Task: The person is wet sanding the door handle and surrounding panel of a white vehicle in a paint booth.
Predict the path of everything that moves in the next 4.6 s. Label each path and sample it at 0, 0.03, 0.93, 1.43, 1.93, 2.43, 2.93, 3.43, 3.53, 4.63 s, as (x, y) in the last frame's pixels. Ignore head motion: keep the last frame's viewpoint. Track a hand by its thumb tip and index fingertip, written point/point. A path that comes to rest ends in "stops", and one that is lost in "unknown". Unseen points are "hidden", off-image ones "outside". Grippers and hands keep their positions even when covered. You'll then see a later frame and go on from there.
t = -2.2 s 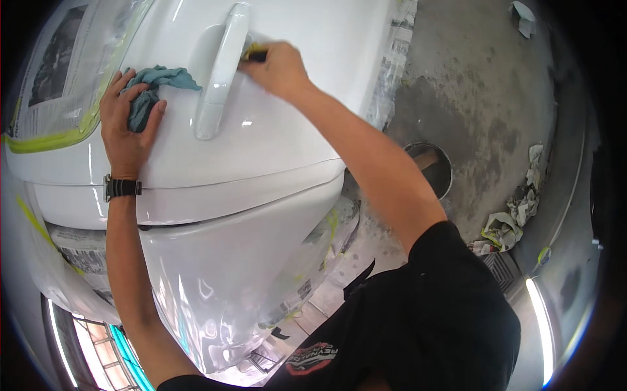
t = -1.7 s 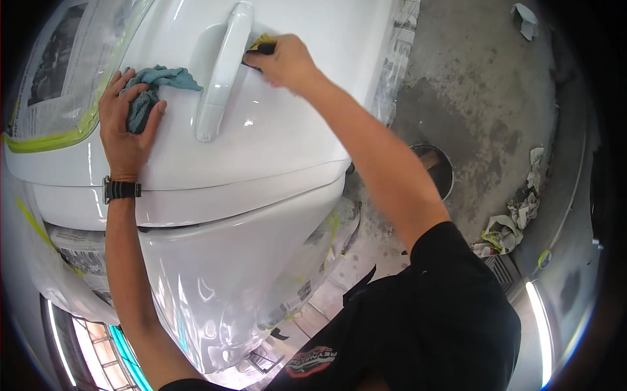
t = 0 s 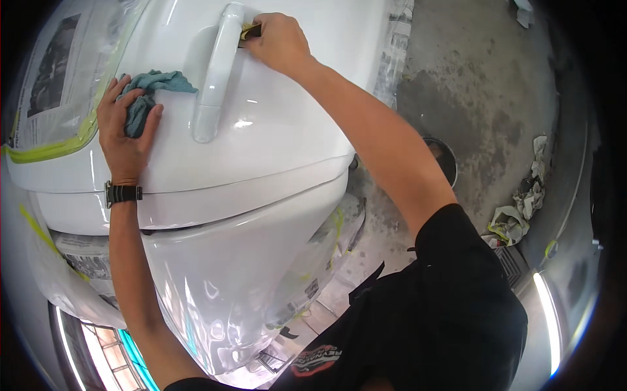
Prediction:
teal cloth rag: (146, 91) (147, 91) (146, 89) (145, 91) (146, 91) (145, 91) (144, 91) (145, 93) (144, 92) (162, 73)
black and yellow sandpaper: (251, 33) (253, 33) (257, 38) (277, 81) (265, 89) (267, 98) (250, 105) (259, 81) (261, 85) (312, 57)
right hand: (242, 47)/(250, 43) (242, 48)/(251, 45) (240, 50)/(248, 46) (279, 78)/(254, 46) (287, 78)/(243, 48) (284, 88)/(240, 61) (267, 92)/(224, 68) (281, 71)/(232, 47) (281, 74)/(233, 50) (315, 62)/(287, 34)

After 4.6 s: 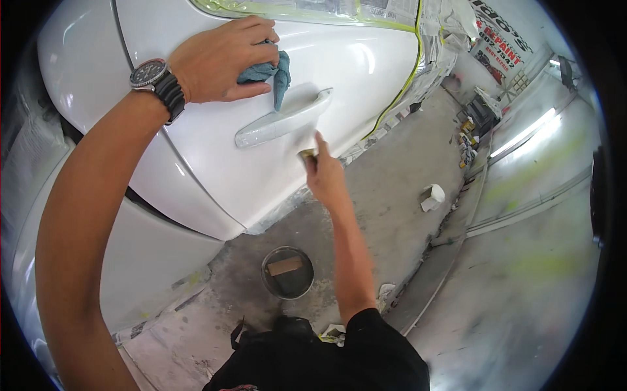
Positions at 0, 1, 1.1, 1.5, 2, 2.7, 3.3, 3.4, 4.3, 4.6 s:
teal cloth rag: (271, 71) (248, 57) stops
black and yellow sandpaper: (309, 156) (282, 126) (278, 126) (292, 116) (294, 114) (294, 129) (294, 117) (296, 118) (282, 130) (283, 123)
left hand: (259, 80)/(266, 60) (232, 62)/(254, 49) stops
right hand: (306, 161)/(312, 131) (263, 130)/(289, 113) (267, 131)/(289, 113) (280, 126)/(292, 112) (286, 125)/(297, 108) (290, 129)/(299, 110) (290, 124)/(297, 106) (290, 125)/(297, 107) (277, 133)/(286, 120) (275, 132)/(285, 118)

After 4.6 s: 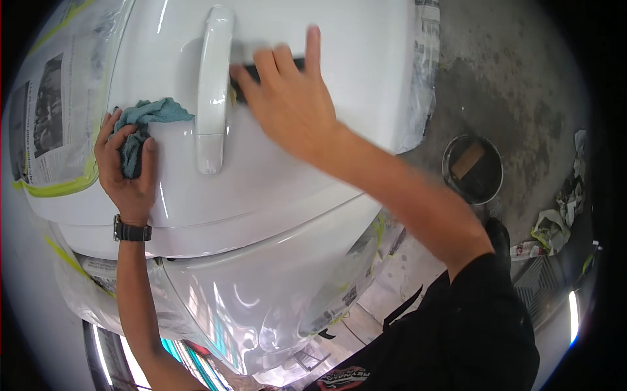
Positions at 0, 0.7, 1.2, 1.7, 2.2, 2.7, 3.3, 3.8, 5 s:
black and yellow sandpaper: (252, 75) (262, 56) (252, 64) (249, 59) (257, 49) (299, 66) (277, 89) (281, 136) (266, 55)
left hand: (145, 138)/(131, 123) (145, 139)/(132, 124) (144, 136)/(132, 119) (146, 135)/(133, 119) (152, 133)/(137, 119) (147, 134)/(134, 119) (147, 135)/(134, 120) (148, 134)/(135, 119) (155, 127)/(138, 114)
right hand: (256, 89)/(246, 69) (258, 61)/(249, 45) (253, 75)/(243, 55) (250, 78)/(246, 61) (261, 71)/(258, 56) (302, 73)/(267, 45) (289, 81)/(249, 60) (294, 127)/(256, 99) (270, 71)/(258, 53)

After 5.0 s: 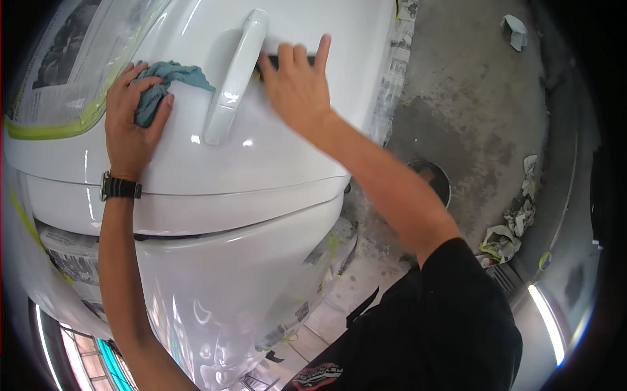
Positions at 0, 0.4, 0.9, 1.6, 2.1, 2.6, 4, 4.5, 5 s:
teal cloth rag: (163, 81) (164, 75) (185, 42) (181, 39) (180, 43) (178, 42) (198, 35) (197, 36) (209, 46)
black and yellow sandpaper: (274, 63) (280, 62) (271, 56) (275, 67) (283, 61) (267, 83) (285, 65) (287, 83) (230, 20)
left hand: (165, 95)/(157, 77) (175, 91)/(167, 70) (195, 40)/(179, 36) (190, 34)/(173, 35) (188, 34)/(172, 34) (190, 33)/(172, 34) (202, 31)/(185, 30) (206, 33)/(183, 32) (224, 39)/(205, 32)
right hand: (273, 77)/(268, 59) (280, 73)/(264, 54) (268, 73)/(262, 62) (276, 74)/(264, 61) (283, 61)/(264, 51) (268, 93)/(258, 73) (284, 75)/(279, 63) (287, 88)/(272, 72) (223, 3)/outside

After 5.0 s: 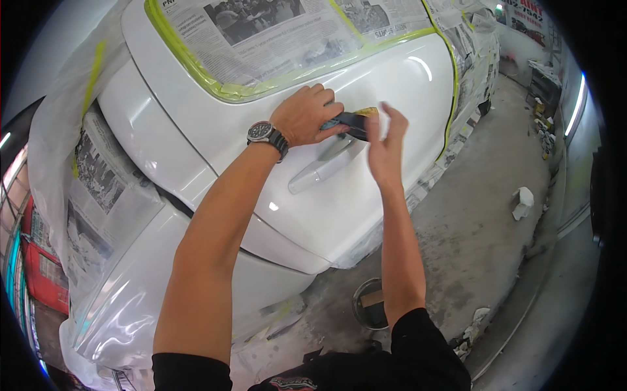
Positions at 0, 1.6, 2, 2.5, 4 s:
teal cloth rag: (330, 124) (285, 185) (307, 96) (390, 265) (317, 186)
black and yellow sandpaper: (357, 122) (362, 221) (389, 294) (381, 294) (413, 184)
left hand: (342, 128)/(335, 112) (298, 190)/(289, 173) (296, 94)/(297, 83) (393, 261)/(387, 260) (323, 191)/(330, 181)
right hand: (367, 114)/(379, 104) (361, 197)/(358, 191) (394, 276)/(393, 273) (389, 289)/(391, 287) (412, 192)/(418, 200)

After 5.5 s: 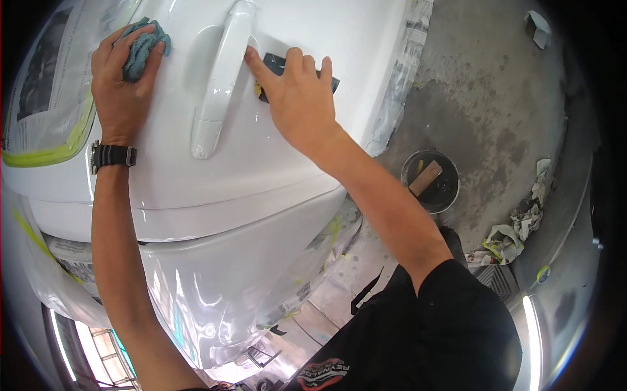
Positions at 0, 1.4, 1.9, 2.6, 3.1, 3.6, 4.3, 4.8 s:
black and yellow sandpaper: (277, 70) (279, 61) (279, 63) (275, 76) (274, 79) (275, 76) (284, 53) (284, 53)
right hand: (278, 85)/(253, 50) (255, 75)/(254, 55) (257, 79)/(255, 54) (255, 86)/(254, 59) (255, 83)/(256, 67) (255, 82)/(252, 59) (263, 71)/(258, 53) (261, 74)/(257, 56)

